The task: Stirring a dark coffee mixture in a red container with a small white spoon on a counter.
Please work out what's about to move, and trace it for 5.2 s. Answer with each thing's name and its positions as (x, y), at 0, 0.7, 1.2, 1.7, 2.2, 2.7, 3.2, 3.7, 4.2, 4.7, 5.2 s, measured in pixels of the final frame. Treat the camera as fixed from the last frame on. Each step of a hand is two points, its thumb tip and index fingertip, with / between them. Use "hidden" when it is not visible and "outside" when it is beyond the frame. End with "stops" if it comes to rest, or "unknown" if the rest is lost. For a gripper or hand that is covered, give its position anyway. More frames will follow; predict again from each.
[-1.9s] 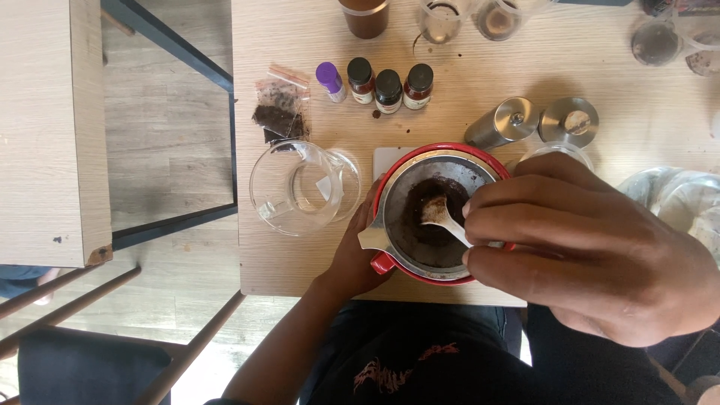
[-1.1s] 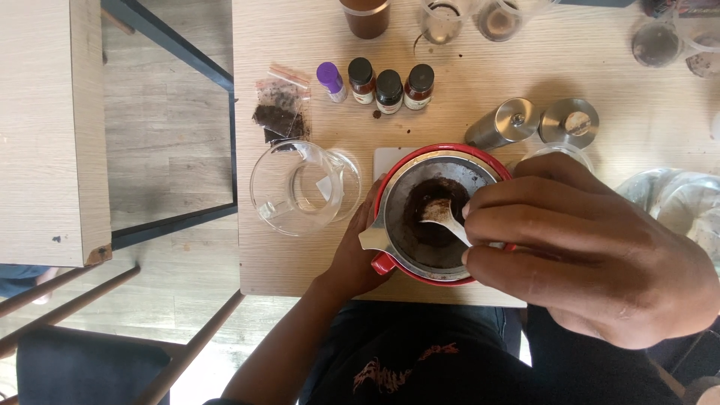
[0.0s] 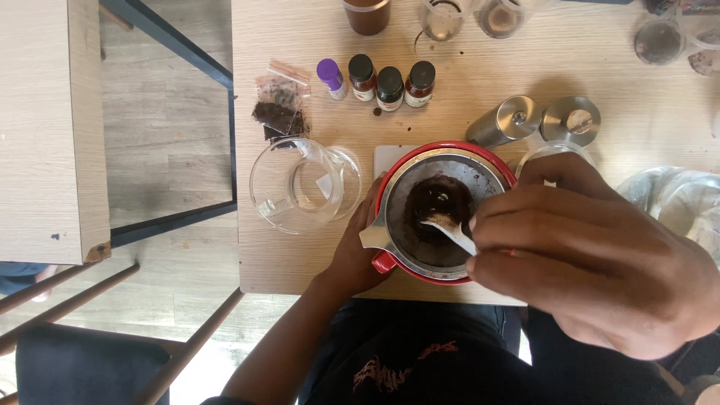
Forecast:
small white plastic spoon: (452, 233) (458, 236) (456, 226) (461, 226) (471, 233) (469, 226) (467, 232) (471, 227) (475, 235) (478, 240) (477, 232)
left hand: (411, 245)/(390, 191) (411, 243)/(390, 189) (416, 252)/(391, 189) (415, 246)/(392, 191) (418, 253)/(398, 192) (421, 250)/(406, 193) (420, 250)/(406, 195) (417, 249)/(404, 198) (418, 247)/(410, 209) (418, 247)/(411, 218) (417, 244)/(414, 225)
right hand: (490, 272)/(484, 267) (503, 283)/(494, 266) (504, 265)/(490, 260) (502, 285)/(500, 274) (544, 295)/(535, 281) (542, 288)/(515, 274) (532, 309)/(512, 284) (520, 296)/(514, 278) (539, 299)/(520, 285) (558, 316)/(526, 291) (539, 301)/(524, 286)

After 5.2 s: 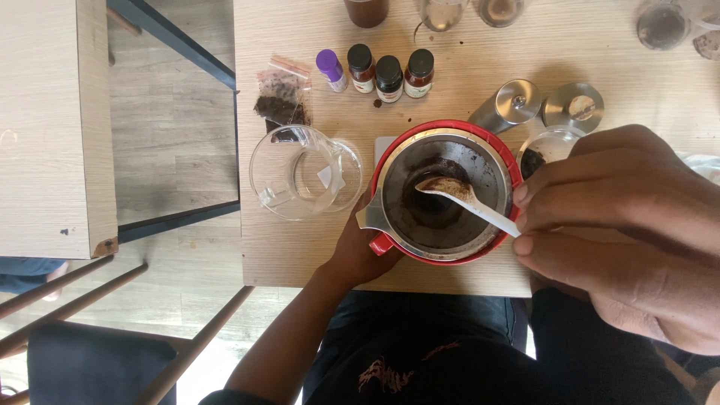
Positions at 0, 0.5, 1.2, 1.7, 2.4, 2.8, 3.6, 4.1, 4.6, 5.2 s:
small white plastic spoon: (471, 202) (466, 200) (465, 199) (463, 213) (463, 195) (454, 193) (454, 198) (453, 199) (453, 198) (451, 212)
left hand: (418, 232)/(415, 213) (422, 236)/(411, 202) (418, 232)/(422, 222) (420, 234)/(416, 202) (422, 240)/(401, 181) stops
right hand: (535, 269)/(519, 254) (529, 265)/(498, 246) (538, 256)/(503, 247) (509, 274)/(495, 248) (516, 245)/(503, 230) (511, 233)/(494, 226) (501, 249)/(493, 236) (499, 241)/(493, 232) (499, 246)/(495, 232) (502, 261)/(489, 248)

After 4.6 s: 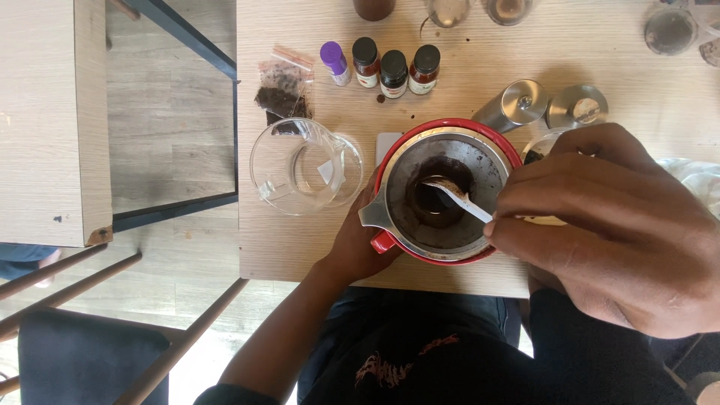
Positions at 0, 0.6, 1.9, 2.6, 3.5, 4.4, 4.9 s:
small white plastic spoon: (461, 199) (459, 213) (463, 194) (465, 203) (470, 225) (469, 211) (458, 217)
right hand: (507, 250)/(503, 235) (509, 264)/(496, 251) (522, 252)/(499, 233) (499, 251)/(498, 235) (512, 289)/(500, 270) (501, 259)/(493, 241) (505, 272)/(490, 254)

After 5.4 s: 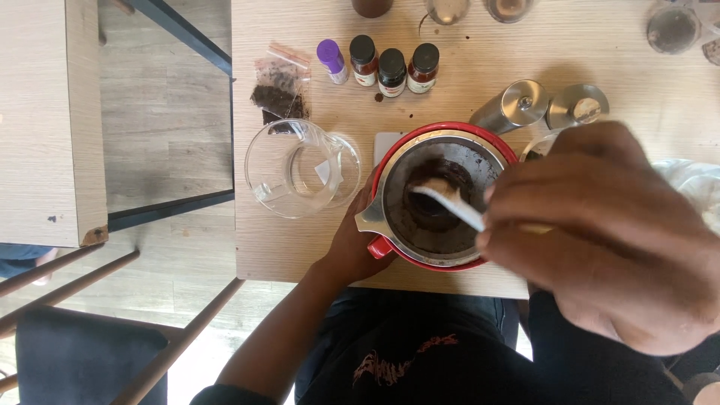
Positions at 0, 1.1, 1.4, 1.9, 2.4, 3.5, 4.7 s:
small white plastic spoon: (454, 205) (470, 196) (455, 225) (459, 205) (468, 196) (471, 201) (471, 209)
right hand: (488, 254)/(496, 248) (519, 247)/(504, 238) (501, 286)/(493, 265) (511, 259)/(499, 237) (505, 255)/(497, 242) (514, 280)/(509, 274) (512, 267)/(510, 259)

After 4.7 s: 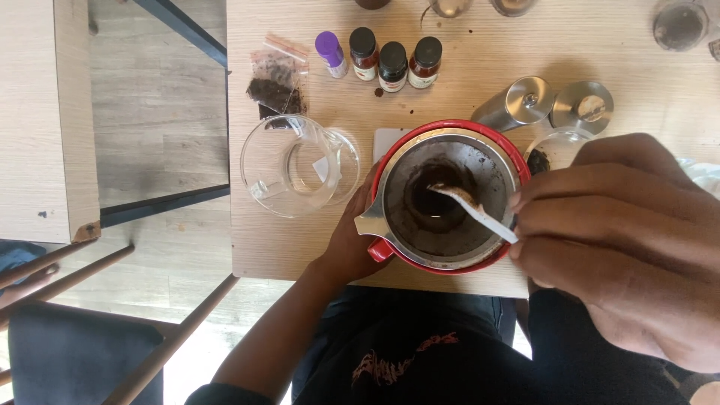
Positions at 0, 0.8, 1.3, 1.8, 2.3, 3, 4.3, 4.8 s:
small white plastic spoon: (476, 211) (468, 212) (460, 219) (462, 212) (460, 210) (448, 204) (459, 209) (462, 206)
right hand: (518, 273)/(516, 265) (515, 278)/(518, 263) (506, 276)/(495, 268) (491, 269)/(493, 273) (495, 272)/(496, 271) (482, 238)/(471, 236) (514, 251)/(481, 247) (525, 222)/(484, 242)

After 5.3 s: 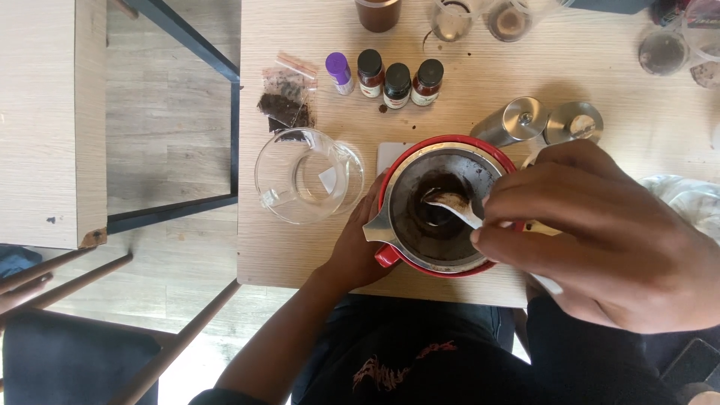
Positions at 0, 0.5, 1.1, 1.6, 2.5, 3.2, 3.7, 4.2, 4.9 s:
small white plastic spoon: (466, 214) (477, 208) (490, 216) (489, 213) (480, 210) (467, 219) (472, 212) (472, 234) (474, 234)
right hand: (526, 244)/(490, 246) (540, 260)/(506, 247) (513, 267)/(512, 245) (522, 277)/(504, 250) (536, 261)/(501, 246) (517, 248)/(489, 246) (502, 249)/(494, 242) (504, 274)/(500, 261) (511, 281)/(503, 265)

